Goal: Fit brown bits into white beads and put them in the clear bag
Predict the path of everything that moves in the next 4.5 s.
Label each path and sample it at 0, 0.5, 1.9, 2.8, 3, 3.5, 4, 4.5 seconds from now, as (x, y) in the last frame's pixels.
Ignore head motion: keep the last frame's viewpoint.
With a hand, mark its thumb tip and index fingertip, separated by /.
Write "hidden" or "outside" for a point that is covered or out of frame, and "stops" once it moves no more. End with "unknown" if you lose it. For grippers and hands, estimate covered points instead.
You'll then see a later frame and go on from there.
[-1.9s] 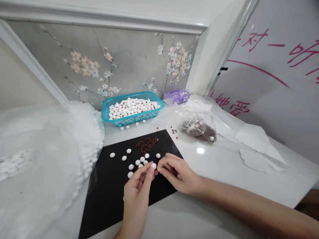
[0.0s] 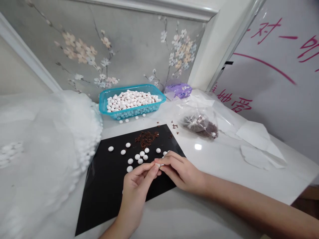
white bead: (144, 115) (144, 115) (155, 161) (153, 158) (153, 159) (153, 159) (153, 160) (156, 166)
left hand: (158, 167)/(160, 164) (161, 168)/(159, 164) (155, 165)/(152, 162) (151, 162)/(151, 158) (151, 163)/(151, 158) (151, 164)/(151, 157) (151, 164)/(152, 158) (155, 171)/(156, 168)
right hand: (164, 168)/(154, 164) (160, 131)/(160, 133) (153, 145)/(151, 143) (154, 155)/(157, 158) (153, 156)/(157, 159) (151, 158)/(156, 161) (152, 162)/(155, 160) (139, 122)/(142, 119)

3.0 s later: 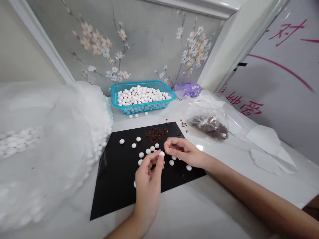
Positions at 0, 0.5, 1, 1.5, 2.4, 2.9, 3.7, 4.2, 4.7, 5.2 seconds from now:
white bead: (162, 154) (162, 154) (161, 155) (164, 162) hidden hidden hidden hidden hidden hidden
white bead: (146, 114) (146, 114) (146, 114) (146, 114) (157, 155) (159, 155) (161, 156) (163, 156) (163, 157) (164, 158)
left hand: (164, 157)/(162, 153) (163, 157)/(162, 151) (163, 157)/(163, 152) (165, 165)/(167, 162) (159, 155)/(156, 152) (160, 155)/(160, 153) (163, 156)/(163, 153) (164, 159)/(165, 156) (164, 158)/(156, 153) (166, 160)/(158, 157)
right hand: (167, 150)/(169, 154) (165, 152)/(168, 155) (165, 155)/(167, 155) (148, 117)/(151, 115) (161, 159)/(157, 154) (150, 136)/(149, 138) (157, 145)/(155, 146) (167, 151)/(163, 153) (168, 162)/(164, 155) (169, 161)/(165, 158)

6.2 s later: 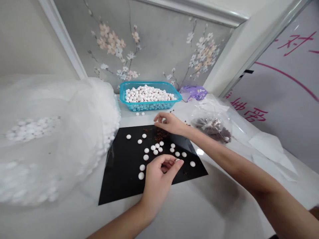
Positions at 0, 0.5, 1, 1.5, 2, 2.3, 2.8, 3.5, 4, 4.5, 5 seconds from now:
white bead: (143, 114) (145, 115) (150, 123) (165, 151) (168, 153) (168, 153) (166, 151) (169, 150) (168, 150) (166, 150) (171, 157)
left hand: (182, 160)/(179, 163) (174, 166)/(176, 160) (170, 158)/(168, 153) (162, 150)/(168, 155) (170, 153)/(171, 152) (170, 153)/(171, 153) (169, 152)/(169, 150) (170, 152)/(171, 149) (169, 152)/(170, 148) (169, 152)/(169, 149) (175, 158)/(171, 155)
right hand: (155, 124)/(155, 122) (146, 116)/(144, 117) (151, 125)/(152, 123) (170, 155)/(166, 151) (157, 129)/(151, 132) (157, 130)/(153, 131) (157, 131)/(157, 132) (172, 147)/(170, 148) (171, 154)/(168, 148) (171, 153)/(166, 151) (159, 133)/(157, 132)

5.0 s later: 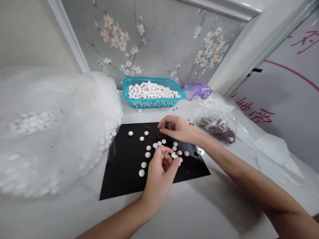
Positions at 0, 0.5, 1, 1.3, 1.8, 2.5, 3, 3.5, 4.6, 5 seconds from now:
white bead: (140, 110) (140, 110) (140, 110) (140, 110) (142, 112) (183, 157) (184, 159) (182, 161) stops
left hand: (177, 156)/(174, 154) (169, 154)/(165, 147) (162, 147)/(165, 149) (171, 152)/(169, 151) (178, 156)/(174, 157) (177, 156)/(173, 150) (176, 156)/(174, 157) (175, 159)/(171, 164) (176, 160)/(168, 169) (177, 160)/(169, 169)
right hand: (162, 131)/(160, 129) (155, 129)/(154, 130) (164, 150)/(164, 149) (148, 119)/(147, 117) (143, 114)/(143, 113) (186, 162)/(185, 157) (189, 164)/(186, 158) (187, 166)/(186, 163) (186, 166)/(184, 163) (185, 167)/(183, 164)

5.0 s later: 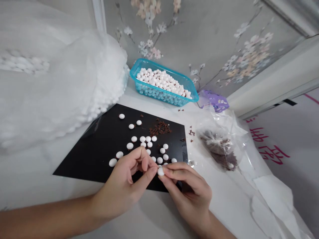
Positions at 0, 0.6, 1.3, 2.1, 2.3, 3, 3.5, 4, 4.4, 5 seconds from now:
white bead: (160, 171) (164, 168) (164, 159) hidden hidden hidden hidden hidden hidden hidden
white bead: (122, 116) (122, 116) (122, 116) (121, 117) (123, 120) (133, 131) hidden hidden hidden hidden
handful of white beads: hidden hidden hidden (148, 150) (148, 150) (148, 150) (149, 149) (143, 147) (131, 140) (124, 133)
left hand: (156, 165)/(142, 171) (158, 163)/(146, 166) (156, 158)/(151, 161) (129, 121)/(130, 113) (134, 127)/(137, 122) (142, 137)/(146, 124) (146, 155)/(152, 131) (134, 133)/(140, 128) (120, 125)/(127, 126) (115, 122)/(120, 122)
right hand: (164, 176)/(162, 173) (167, 174)/(166, 168) (170, 164)/(165, 159) (192, 155)/(193, 161) (185, 156)/(185, 160) (173, 166)/(172, 160) (152, 186)/(167, 144) (125, 167)/(147, 133) (125, 145)/(130, 130) (123, 134)/(126, 135)

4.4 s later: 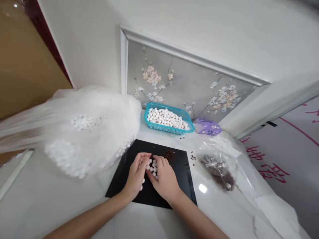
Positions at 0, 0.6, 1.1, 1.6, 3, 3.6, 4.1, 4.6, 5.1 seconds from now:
handful of white beads: (153, 167) (146, 161) hidden hidden hidden hidden hidden hidden hidden
handful of white beads with brown bits: hidden hidden (160, 171) (160, 171) (179, 151) (173, 153) (188, 151) hidden hidden
left hand: (148, 157)/(150, 157) (143, 155)/(145, 153) (144, 155)/(145, 155) (143, 154)/(144, 154) (143, 153)/(144, 153) (143, 153)/(145, 153) (155, 162)/(157, 159) (152, 158)/(152, 157) (147, 154)/(147, 154)
right hand: (150, 170)/(151, 159) (147, 162)/(148, 162) (158, 143)/(162, 145) (168, 105)/(169, 110) (176, 140)/(173, 148) (179, 140)/(170, 145) (191, 140)/(185, 144) (185, 101)/(182, 109) (171, 164)/(174, 168)

